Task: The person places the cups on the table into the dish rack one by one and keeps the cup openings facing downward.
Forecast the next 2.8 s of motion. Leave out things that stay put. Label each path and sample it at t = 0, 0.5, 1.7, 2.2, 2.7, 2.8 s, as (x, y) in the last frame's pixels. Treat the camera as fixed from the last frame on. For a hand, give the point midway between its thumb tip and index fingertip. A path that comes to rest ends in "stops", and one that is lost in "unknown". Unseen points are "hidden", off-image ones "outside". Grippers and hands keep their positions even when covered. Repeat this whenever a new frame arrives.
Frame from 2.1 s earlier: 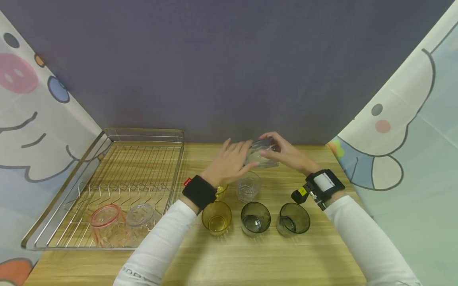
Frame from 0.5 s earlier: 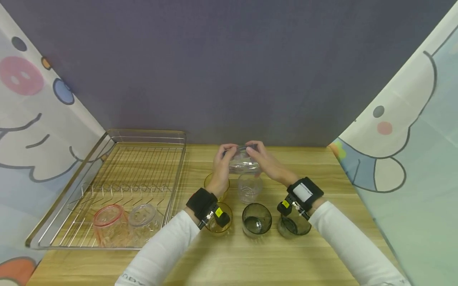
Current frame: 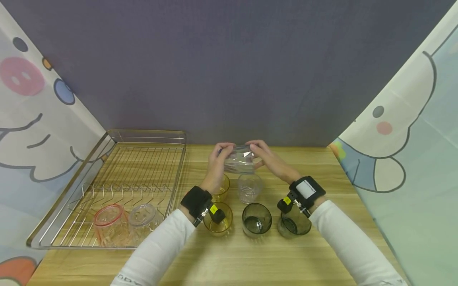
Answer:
clear glass cup with blue base: (239, 159) (231, 157) (214, 154) (200, 148) (185, 155) (184, 157)
left hand: (232, 146) (224, 144) (203, 141) (189, 134) (178, 140) (176, 140)
right hand: (248, 145) (254, 142) (281, 137) (288, 131) (285, 127) (284, 127)

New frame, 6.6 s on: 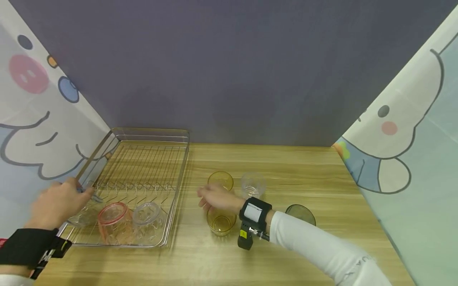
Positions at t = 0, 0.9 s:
right hand: (194, 196) (186, 207)

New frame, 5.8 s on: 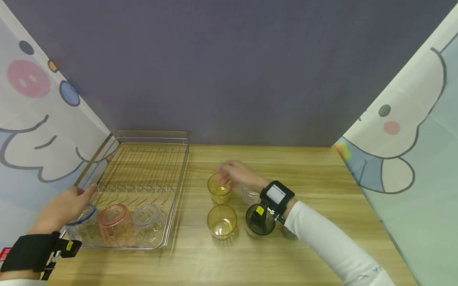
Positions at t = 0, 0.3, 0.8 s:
right hand: (216, 170) (224, 161) (244, 147)

